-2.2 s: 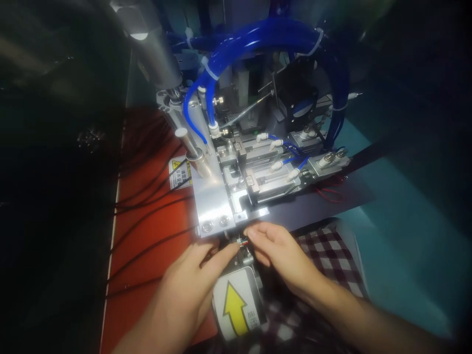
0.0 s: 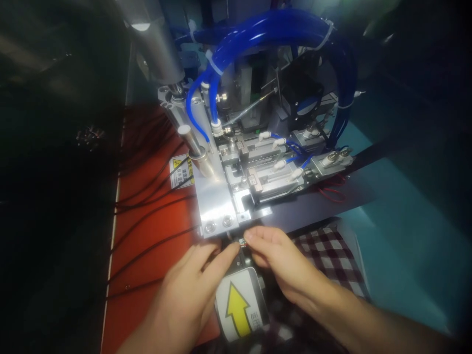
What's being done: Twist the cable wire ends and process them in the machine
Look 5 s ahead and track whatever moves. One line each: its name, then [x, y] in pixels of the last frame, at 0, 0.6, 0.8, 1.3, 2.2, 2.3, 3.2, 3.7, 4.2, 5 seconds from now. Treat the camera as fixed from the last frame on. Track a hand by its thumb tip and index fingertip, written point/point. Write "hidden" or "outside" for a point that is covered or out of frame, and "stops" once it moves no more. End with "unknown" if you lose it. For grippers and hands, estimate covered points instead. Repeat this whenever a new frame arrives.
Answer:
thin black cable: [144, 284] [148, 279] [151, 278] [158, 283] [175, 278] [173, 280] [129, 297] [127, 294] [122, 292] [115, 299]
left hand: [214, 266]/[234, 248] [214, 269]/[236, 246] [214, 269]/[237, 246] [216, 268]/[239, 245] [217, 264]/[243, 244] [219, 265]/[244, 244] [215, 264]/[235, 254] [215, 265]/[233, 252] [201, 266]/[230, 248] [185, 271]/[211, 257]
right hand: [241, 231]/[253, 250] [248, 234]/[254, 251] [248, 238]/[252, 249] [250, 241]/[256, 248] [255, 234]/[260, 248] [254, 233]/[259, 248] [250, 235]/[254, 250] [244, 242]/[250, 251] [245, 236]/[251, 256] [237, 239]/[251, 257]

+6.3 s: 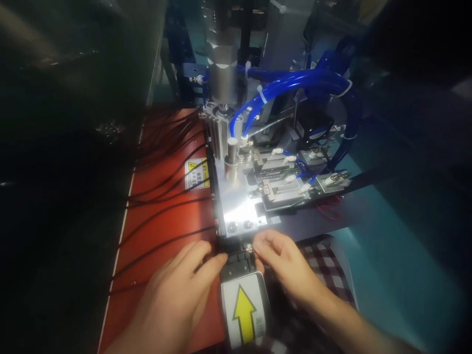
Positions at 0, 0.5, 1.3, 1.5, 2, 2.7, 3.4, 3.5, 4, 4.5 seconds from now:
thin black cable: [134, 286] [132, 281] [139, 271] [138, 271] [136, 270] [144, 269] [142, 268] [143, 268] [141, 269] [137, 270]
left hand: [201, 268]/[224, 259] [204, 267]/[224, 263] [169, 285]/[188, 271] [155, 284]/[182, 264] [139, 292]/[165, 272] [143, 290]/[167, 271] [143, 290]/[166, 273] [142, 291]/[167, 272] [142, 289]/[166, 273] [142, 294]/[168, 278]

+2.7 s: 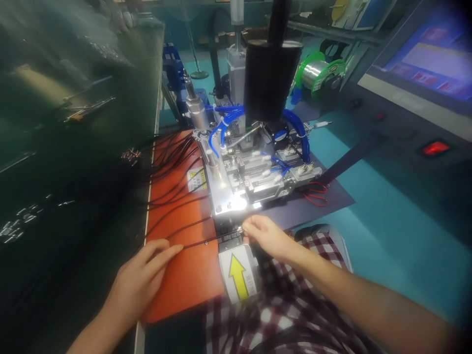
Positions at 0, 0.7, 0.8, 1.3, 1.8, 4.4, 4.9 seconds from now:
thin black cable: [164, 252] [163, 251] [163, 251] [162, 251] [160, 250] [161, 231] [161, 231]
left hand: [164, 260]/[180, 249] [165, 260]/[179, 250] [164, 260]/[180, 249] [164, 260]/[179, 250] [164, 260]/[180, 251] [78, 241]/[68, 233] outside

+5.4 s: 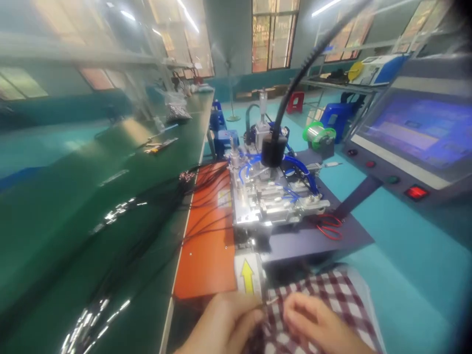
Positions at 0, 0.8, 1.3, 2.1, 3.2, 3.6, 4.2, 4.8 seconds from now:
thin black cable: [184, 307] [196, 298] [198, 293] stops
left hand: [260, 315]/[267, 321] [264, 307]/[268, 306] [261, 299]/[264, 296] [257, 299]/[259, 295] [255, 291]/[256, 288] [254, 289]/[254, 294] [256, 294]/[254, 301] [260, 307]/[256, 315]
right hand: [283, 310]/[288, 322] [268, 298]/[276, 309] [267, 287]/[269, 294] [279, 307]/[264, 289] [262, 286]/[264, 299] [258, 294]/[260, 299] [265, 294]/[267, 300] [263, 301]/[264, 307]

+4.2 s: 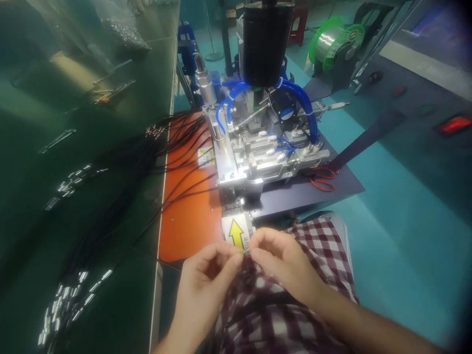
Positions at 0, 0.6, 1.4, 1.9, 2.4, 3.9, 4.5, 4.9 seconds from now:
thin black cable: [166, 264] [166, 264] [167, 262] [166, 262] [166, 262] [167, 260] [167, 235] [171, 216]
left hand: [241, 257]/[240, 262] [247, 269]/[242, 275] [241, 252]/[239, 260] [241, 254]/[239, 263] [237, 251]/[236, 260] [236, 246]/[236, 253] [236, 213]/[234, 223] [240, 199]/[238, 206]
right hand: [251, 255]/[254, 261] [249, 261]/[250, 268] [243, 261]/[250, 269] [245, 254]/[248, 257] [241, 255]/[248, 262] [243, 243]/[243, 247] [240, 213]/[242, 219] [242, 199]/[244, 204]

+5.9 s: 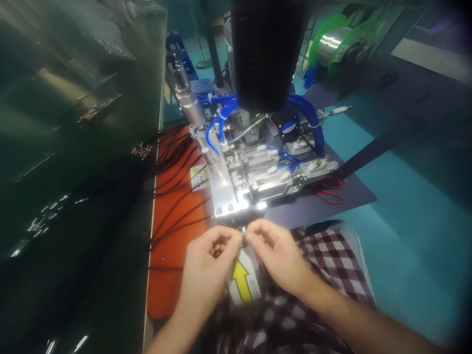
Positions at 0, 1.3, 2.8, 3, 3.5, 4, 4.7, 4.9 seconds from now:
thin black cable: [161, 269] [168, 248] [169, 244] stops
left hand: [244, 237]/[240, 244] [219, 243]/[235, 234] stops
right hand: [247, 234]/[247, 243] [250, 228]/[251, 236] stops

